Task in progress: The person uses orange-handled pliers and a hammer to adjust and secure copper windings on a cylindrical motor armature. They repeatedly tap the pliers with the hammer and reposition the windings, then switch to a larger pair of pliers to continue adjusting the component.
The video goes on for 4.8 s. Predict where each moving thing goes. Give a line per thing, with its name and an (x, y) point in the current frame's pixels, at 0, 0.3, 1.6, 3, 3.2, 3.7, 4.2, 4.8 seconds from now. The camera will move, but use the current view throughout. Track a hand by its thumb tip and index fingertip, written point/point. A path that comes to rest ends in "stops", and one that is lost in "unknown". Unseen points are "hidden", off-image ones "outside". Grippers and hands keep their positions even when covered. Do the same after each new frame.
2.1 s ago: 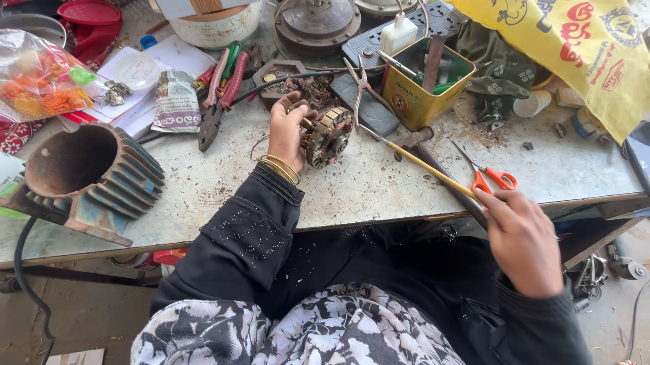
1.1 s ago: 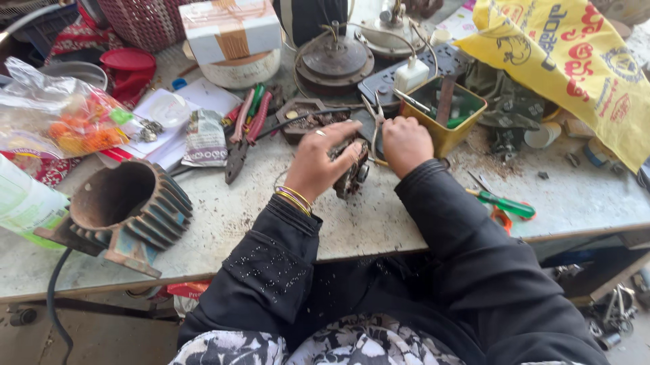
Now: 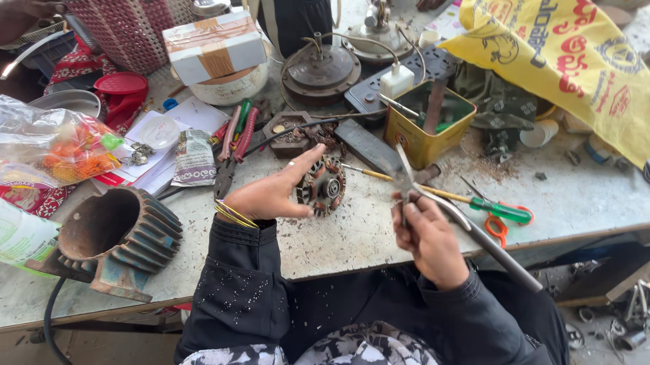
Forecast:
motor armature with copper windings: (321, 186) (326, 184) (330, 188) (330, 190) stops
steel long-nose pliers: (408, 188) (397, 197) (419, 220) (375, 216) (349, 234) (352, 234) (350, 233) (352, 238)
left hand: (310, 215)/(321, 146) (324, 217)/(325, 143) (338, 225)/(326, 150) (337, 228)/(330, 152) (336, 230)/(332, 155) (339, 237)/(333, 164) (345, 231)/(331, 164) (345, 231)/(331, 165)
right hand: (411, 206)/(398, 196) (393, 221)/(382, 208) (422, 233)/(408, 233) (382, 250)/(368, 234) (387, 282)/(348, 256) (395, 262)/(353, 259) (386, 254)/(358, 258) (383, 259)/(371, 269)

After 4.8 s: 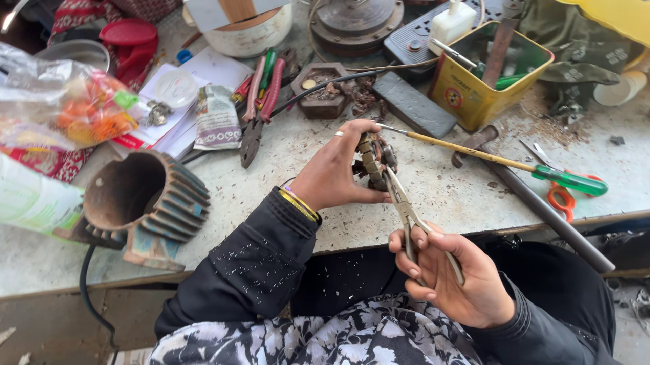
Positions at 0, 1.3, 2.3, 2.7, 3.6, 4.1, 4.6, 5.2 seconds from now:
motor armature with copper windings: (375, 160) (382, 165) (393, 192) (397, 202) (397, 195) (393, 197) (398, 205) (400, 203)
steel long-nose pliers: (405, 211) (407, 214) (410, 243) (403, 251) (400, 245) (409, 241) (407, 244) (421, 254)
left hand: (389, 201)/(376, 126) (391, 206)/(388, 131) (414, 181)/(399, 150) (438, 164)/(401, 157) (413, 153)/(411, 148) (421, 162)/(411, 153) (432, 184)/(426, 162) (423, 167)/(432, 156)
right hand: (438, 234)/(424, 244) (431, 231)/(424, 249) (419, 260)/(400, 266) (400, 267)/(399, 280) (398, 263)/(392, 277) (412, 253)/(405, 274) (416, 262)/(411, 282) (426, 271)/(426, 289)

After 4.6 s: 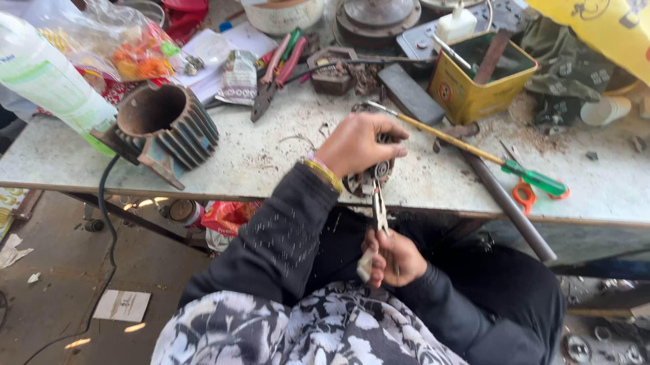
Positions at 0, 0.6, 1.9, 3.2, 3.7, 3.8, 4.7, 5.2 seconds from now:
motor armature with copper windings: (373, 168) (377, 170) (382, 166) (389, 156) (383, 162) (381, 163) (372, 167) (383, 162)
steel long-nose pliers: (380, 214) (387, 219) (390, 216) (408, 193) (407, 226) (406, 230) (405, 230) (396, 211)
left hand: (404, 152)/(404, 135) (401, 140)/(411, 132) (397, 130)/(404, 126) (402, 138)/(413, 131) (401, 136)/(411, 132) (400, 138)/(410, 133) (399, 147)/(414, 140) (401, 150)/(414, 148)
right hand: (384, 231)/(376, 247) (388, 234)/(385, 251) (382, 232)/(390, 238) (425, 201)/(429, 196) (412, 251)/(389, 232) (419, 253)/(387, 228) (401, 259)/(384, 235) (406, 235)/(382, 223)

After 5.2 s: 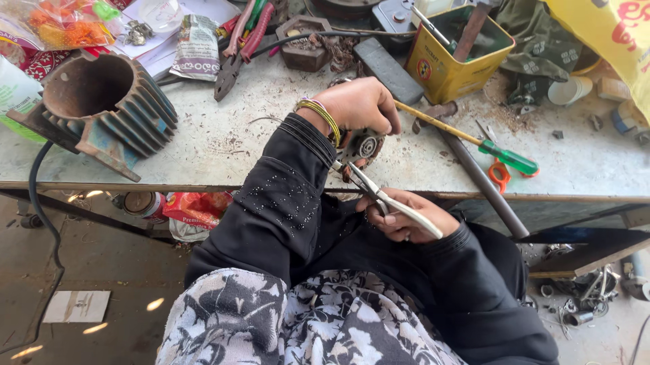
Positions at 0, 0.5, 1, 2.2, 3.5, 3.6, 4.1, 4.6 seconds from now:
steel long-nose pliers: (378, 196) (371, 195) (365, 194) (360, 198) (350, 202) (349, 200) (355, 207) (347, 210)
right hand: (390, 220)/(363, 208) (387, 199)/(348, 201) (396, 205)/(348, 205) (369, 215)/(366, 213) (361, 222)/(349, 211) (355, 217)/(345, 208) (361, 222)/(355, 221) (353, 220)/(339, 225)

